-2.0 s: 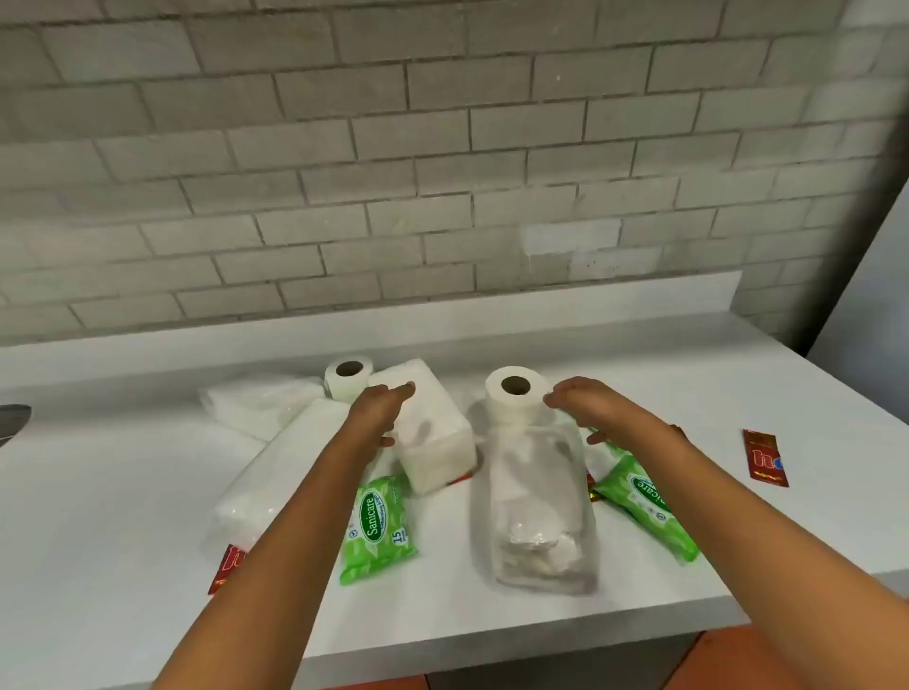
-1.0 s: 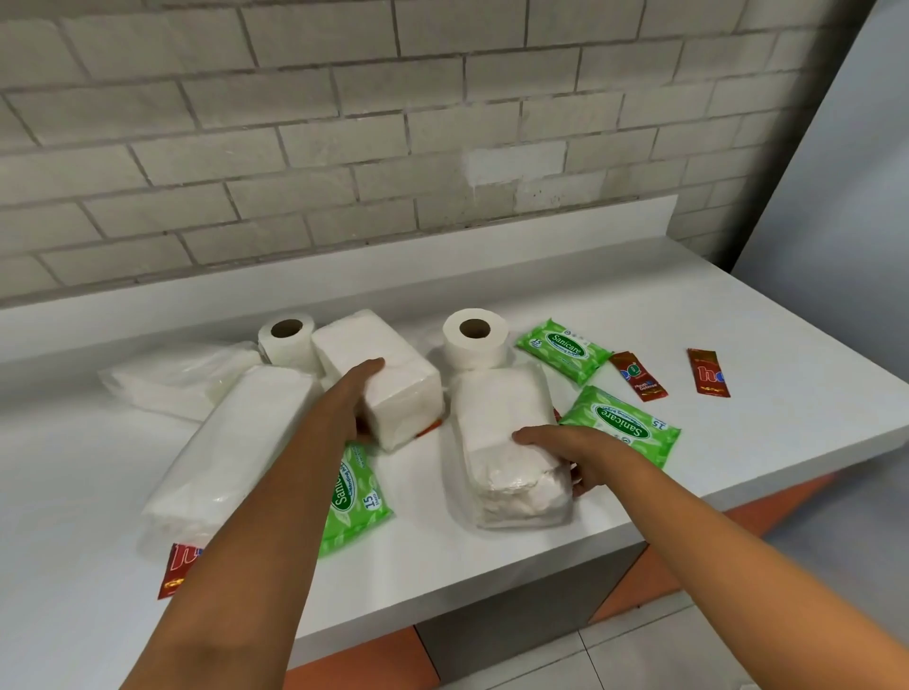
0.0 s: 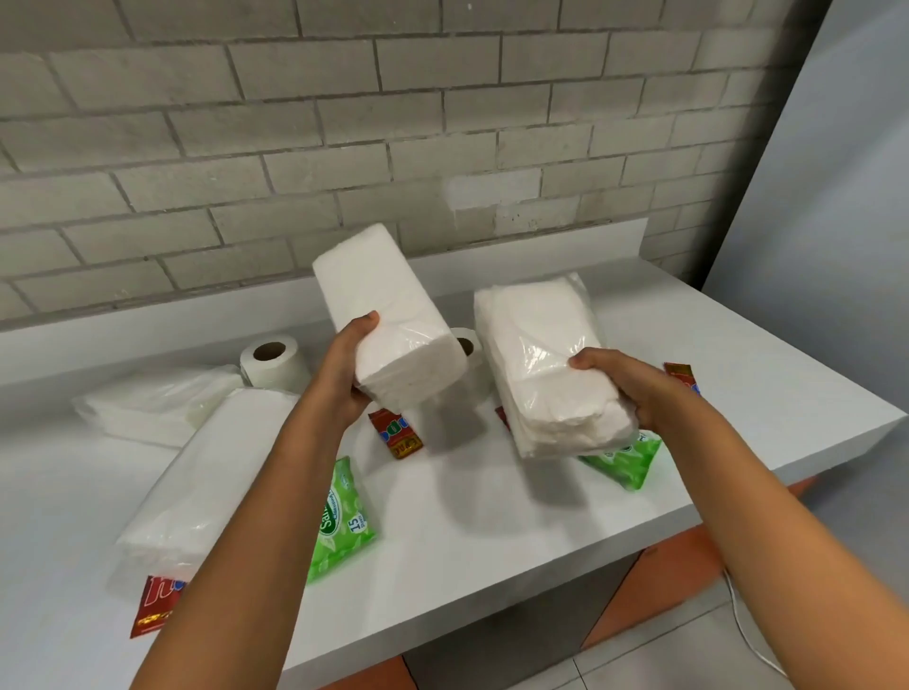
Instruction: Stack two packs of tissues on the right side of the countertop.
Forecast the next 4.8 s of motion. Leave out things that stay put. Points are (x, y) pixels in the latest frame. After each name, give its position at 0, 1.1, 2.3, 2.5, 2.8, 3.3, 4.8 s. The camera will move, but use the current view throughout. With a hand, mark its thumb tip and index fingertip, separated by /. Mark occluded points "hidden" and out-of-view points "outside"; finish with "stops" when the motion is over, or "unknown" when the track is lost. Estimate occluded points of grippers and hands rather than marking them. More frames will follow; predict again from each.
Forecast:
white tissue pack: (388, 316) (566, 255) (575, 282) stops
crumpled white tissue pack: (551, 367) (644, 245) (629, 271) stops
long white tissue pack: (206, 481) (206, 481) (206, 481) (206, 481) (206, 481) (206, 481) (262, 477)
left hand: (378, 317)/(386, 320) (579, 242)/(562, 258) (550, 235)/(548, 227) (527, 224)/(527, 215) (440, 251)/(441, 241) (212, 363)/(212, 349) (171, 399)/(171, 416)
right hand: (567, 363)/(564, 378) (652, 242)/(649, 248) (621, 216)/(621, 210) (571, 218)/(564, 212) (485, 254)/(477, 250) (327, 369)/(329, 367) (191, 453)/(261, 436)

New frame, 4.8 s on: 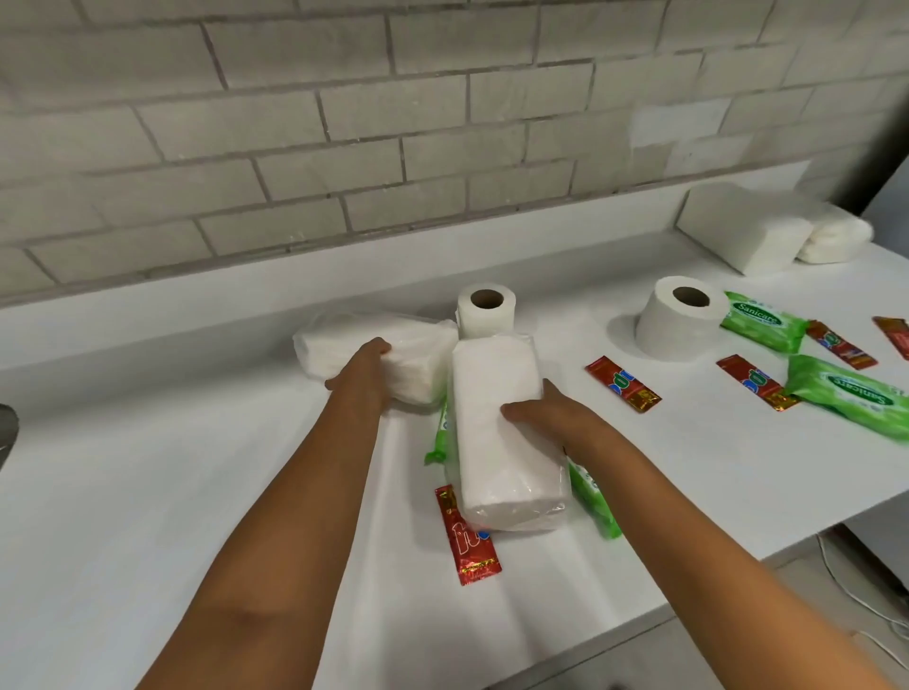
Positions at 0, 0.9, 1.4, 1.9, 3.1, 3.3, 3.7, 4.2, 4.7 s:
white tissue pack in loose plastic: (376, 356) (343, 360) (373, 294) (661, 271) (842, 200) (819, 196) (801, 184) (780, 184) (766, 183)
long white tissue pack: (504, 430) (480, 424) (546, 359) (819, 328) outside outside outside (844, 180) (815, 196)
left hand: (385, 349)/(359, 368) (353, 356)/(323, 365) (380, 306)/(363, 302) (670, 286)/(647, 268) (818, 194)/(837, 197) (800, 189)/(814, 196) (788, 174)/(802, 177) (779, 167)/(769, 176) (759, 173)/(761, 177)
right hand: (491, 405)/(517, 388) (474, 397)/(500, 403) (557, 343)/(552, 349) (879, 320)/(862, 321) outside outside outside (871, 147)/(851, 161) (833, 162)/(827, 177)

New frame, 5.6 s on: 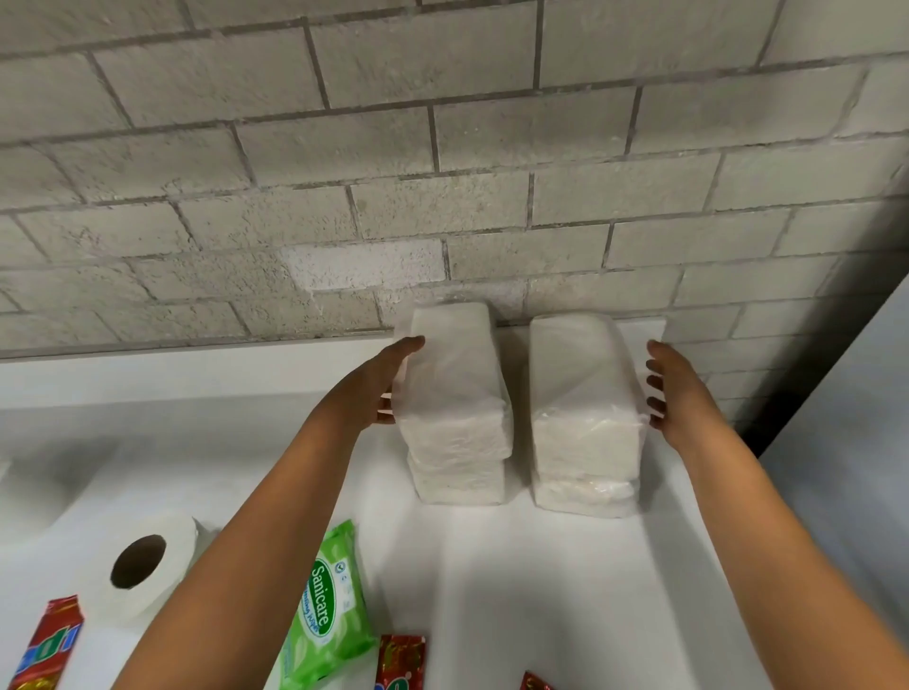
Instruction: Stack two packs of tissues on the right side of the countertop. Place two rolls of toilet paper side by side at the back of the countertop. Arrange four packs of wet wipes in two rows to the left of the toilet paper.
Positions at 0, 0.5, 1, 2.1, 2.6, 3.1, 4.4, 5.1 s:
small toilet paper roll: (26, 498) (26, 498) (26, 498) (26, 498) (7, 485) (48, 456) (279, 405) (273, 411)
large toilet paper roll: (145, 569) (145, 569) (145, 569) (158, 569) (139, 567) (197, 468) (351, 405) (351, 411)
left hand: (427, 339)/(421, 365) (350, 388)/(353, 382) (145, 503)/(162, 475) outside (2, 514)/outside (60, 463)/(19, 441) (283, 457)/(235, 398) (48, 575)/(64, 506)
right hand: (646, 340)/(640, 357) (659, 330)/(662, 318) (334, 424)/(346, 397) (110, 641)/(196, 529) (104, 604)/(169, 538) (157, 486)/(236, 440) (319, 431)/(396, 405) (272, 607)/(354, 547)

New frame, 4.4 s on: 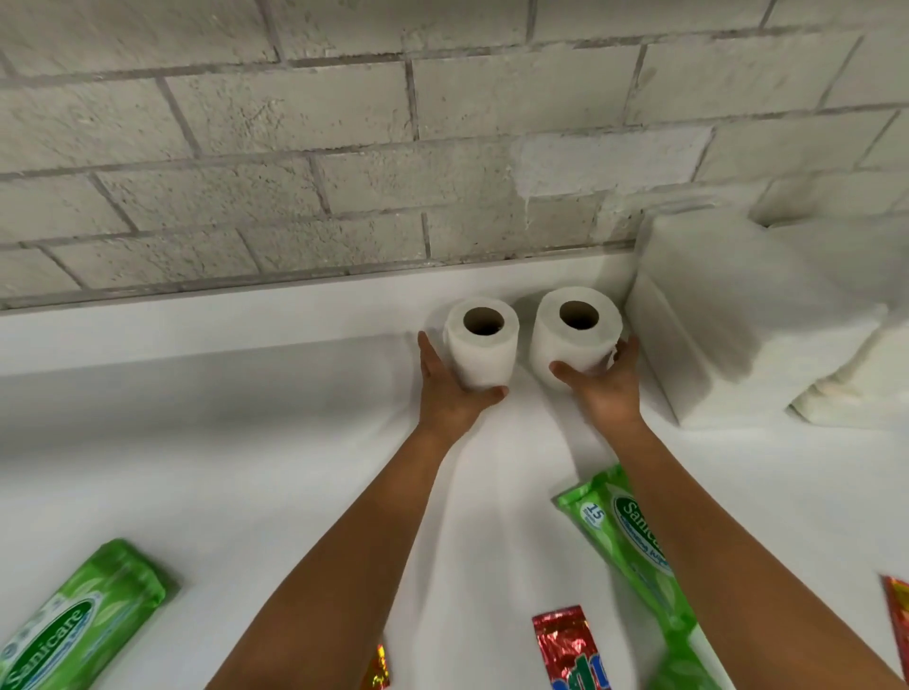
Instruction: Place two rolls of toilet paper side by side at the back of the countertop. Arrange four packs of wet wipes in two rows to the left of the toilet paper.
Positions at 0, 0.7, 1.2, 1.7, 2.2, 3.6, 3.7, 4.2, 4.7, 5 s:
green wet wipes pack: (71, 626) (71, 626) (96, 609) (135, 573) (227, 450) (256, 406) stops
green wet wipes pack: (628, 534) (628, 534) (610, 535) (458, 484) (364, 439) (371, 391) stops
left hand: (509, 397)/(420, 335) (316, 550)/(288, 471) (109, 675)/(64, 579) (137, 622)/(123, 520) (216, 498)/(232, 402) (233, 522)/(239, 438) (228, 563)/(238, 472) outside/(227, 601) outside outside
right hand: (552, 364)/(625, 331) (588, 553)/(651, 482) (581, 581)/(635, 518) (436, 533)/(457, 430) (362, 484)/(350, 398) (343, 482)/(351, 427) (346, 521)/(355, 462) (465, 689)/(468, 613) outside/(682, 667) outside

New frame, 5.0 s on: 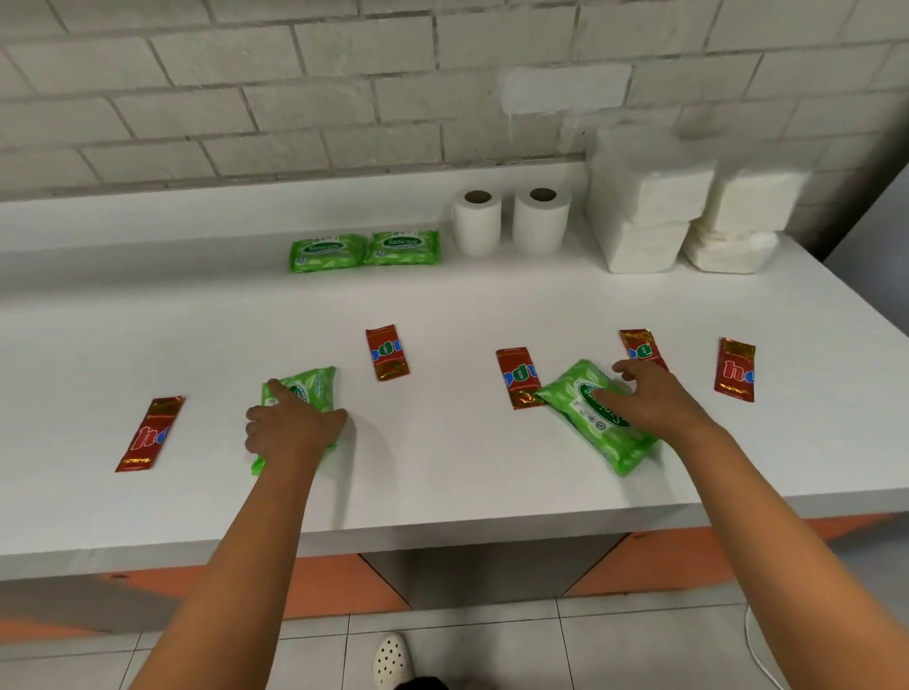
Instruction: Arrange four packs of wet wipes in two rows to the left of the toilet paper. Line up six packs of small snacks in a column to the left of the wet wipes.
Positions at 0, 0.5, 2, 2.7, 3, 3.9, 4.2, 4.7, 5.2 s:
green wet wipes pack: (297, 413) (296, 413) (266, 263) (319, 240) stops
green wet wipes pack: (602, 413) (599, 414) (388, 250) (395, 230) (401, 238) stops
left hand: (343, 414)/(266, 384) (331, 416)/(261, 400) (270, 283)/(242, 243) (307, 256)/(321, 214) (315, 262)/(334, 221) (327, 294)/(342, 264) (366, 343)/(377, 313) (405, 343)/(408, 334) (408, 359)/(399, 332)
right hand: (592, 393)/(614, 365) (571, 430)/(610, 390) (371, 270)/(410, 237) (397, 247)/(391, 210) (402, 256)/(394, 220) (444, 282)/(459, 262) (498, 325)/(523, 310) (517, 368)/(532, 343) (524, 369)/(526, 365)

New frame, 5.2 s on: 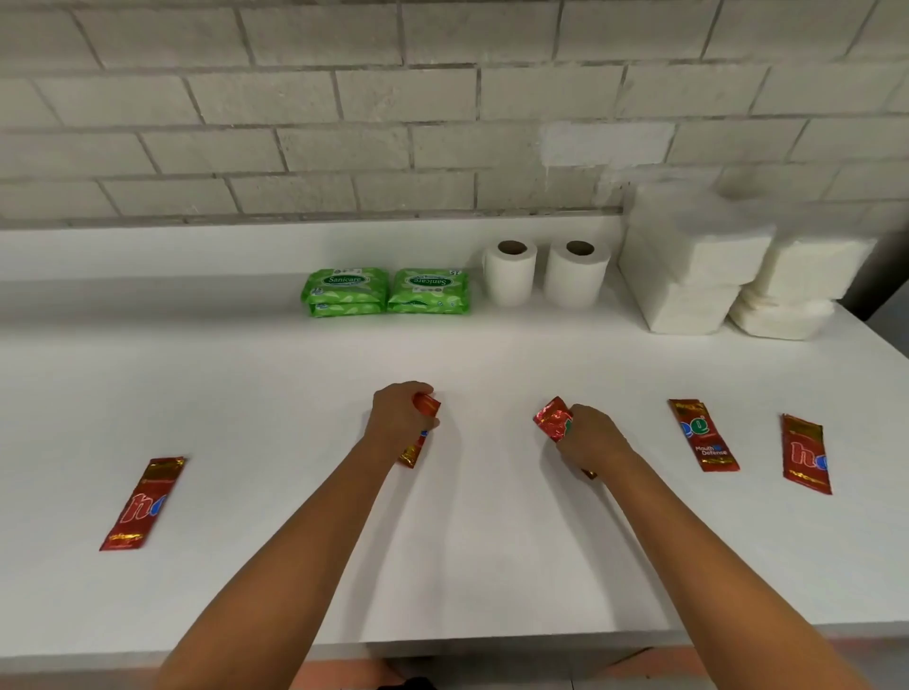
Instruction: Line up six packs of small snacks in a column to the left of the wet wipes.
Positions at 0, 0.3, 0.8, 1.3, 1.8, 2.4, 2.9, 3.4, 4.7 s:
red snack packet: (420, 428) (425, 422) (321, 356) (194, 347) (201, 308) (224, 306) stops
red snack packet: (564, 430) (556, 422) (401, 348) (267, 333) (248, 305) (260, 312) stops
red snack packet: (143, 502) (143, 502) (143, 502) (143, 502) (143, 502) (143, 502) (143, 502) (151, 504) (342, 439)
left hand: (437, 424)/(427, 392) (427, 401)/(437, 380) (314, 365)/(312, 328) (182, 347)/(178, 325) (192, 306)/(192, 289) (222, 311)/(219, 296) (201, 315)/(205, 306) (173, 456)/(153, 459) (344, 420)/(347, 417)
right hand: (565, 440)/(567, 436) (556, 423)/(554, 415) (408, 356)/(396, 338) (270, 337)/(267, 313) (252, 307)/(253, 293) (267, 310)/(276, 295) (249, 308)/(255, 292) (347, 372)/(351, 356) (699, 441)/(725, 432)

